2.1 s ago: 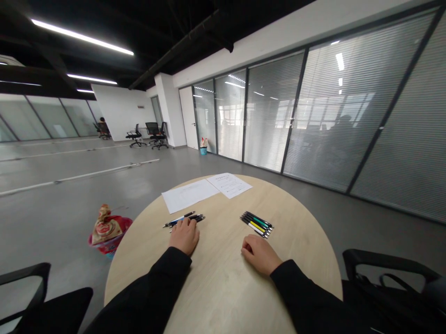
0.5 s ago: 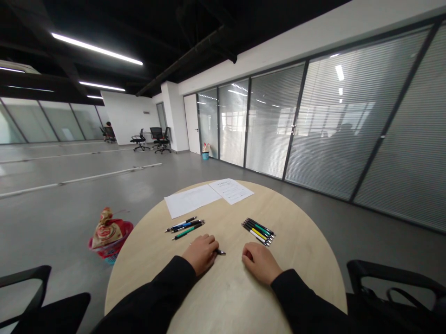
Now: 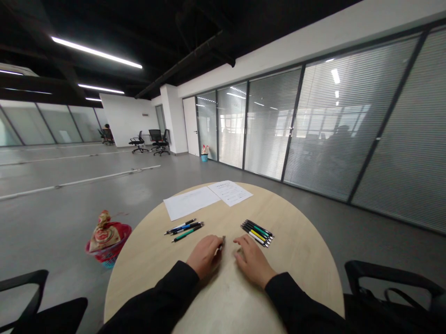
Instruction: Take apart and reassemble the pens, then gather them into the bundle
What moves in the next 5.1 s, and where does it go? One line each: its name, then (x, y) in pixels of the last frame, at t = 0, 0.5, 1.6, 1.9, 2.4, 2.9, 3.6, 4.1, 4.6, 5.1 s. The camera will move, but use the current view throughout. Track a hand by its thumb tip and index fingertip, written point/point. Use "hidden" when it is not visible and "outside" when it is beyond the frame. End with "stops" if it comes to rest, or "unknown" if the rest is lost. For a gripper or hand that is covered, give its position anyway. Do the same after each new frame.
black pen barrel: (220, 244) (224, 244) (229, 244) stops
left hand: (220, 248)/(223, 249) (224, 247)/(219, 246) (218, 246)/(214, 248) (216, 244)/(214, 245) (215, 245)/(214, 248) (214, 244)/(213, 247) (214, 243)/(213, 247) (215, 242)/(213, 250) (214, 239)/(210, 252) (215, 242)/(213, 246)
right hand: (239, 254)/(233, 243) (232, 247)/(230, 249) (243, 245)/(238, 243) stops

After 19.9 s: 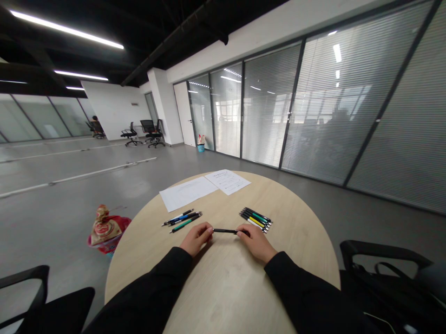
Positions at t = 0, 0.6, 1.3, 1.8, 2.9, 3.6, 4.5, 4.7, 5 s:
black pen barrel: (227, 231) (226, 231) (226, 231) (226, 231) (226, 230) (227, 230) (228, 229) (229, 227) (233, 223)
left hand: (215, 228)/(211, 237) (214, 227)/(210, 240) (213, 227)/(208, 241) (213, 226)/(207, 241) (213, 229)/(209, 229) (213, 230)/(209, 229) (210, 226)/(205, 227) (210, 227)/(206, 228) (215, 237)/(213, 238)

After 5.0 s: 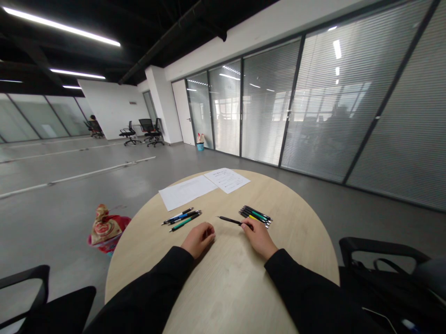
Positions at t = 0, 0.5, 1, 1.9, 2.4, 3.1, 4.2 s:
black pen barrel: (233, 221) (233, 223) (231, 225) (237, 220) (239, 217) (235, 227) (231, 231)
small metal pen tip: (209, 229) (213, 235) (217, 242) stops
thin pen refill: (218, 217) (217, 219) (214, 223) (215, 221) (211, 218) (212, 218) (221, 229)
left hand: (214, 236)/(213, 236) (216, 244)/(219, 242) (210, 227)/(211, 225) (205, 222)/(207, 224) (203, 221)/(204, 223) (204, 222)/(204, 224) (213, 229)/(214, 232)
right hand: (243, 224)/(239, 225) (242, 225)/(239, 227) (241, 227)/(237, 229) (248, 221)/(245, 219) (250, 219)/(247, 219) (244, 226)/(242, 229) (239, 231)/(237, 230)

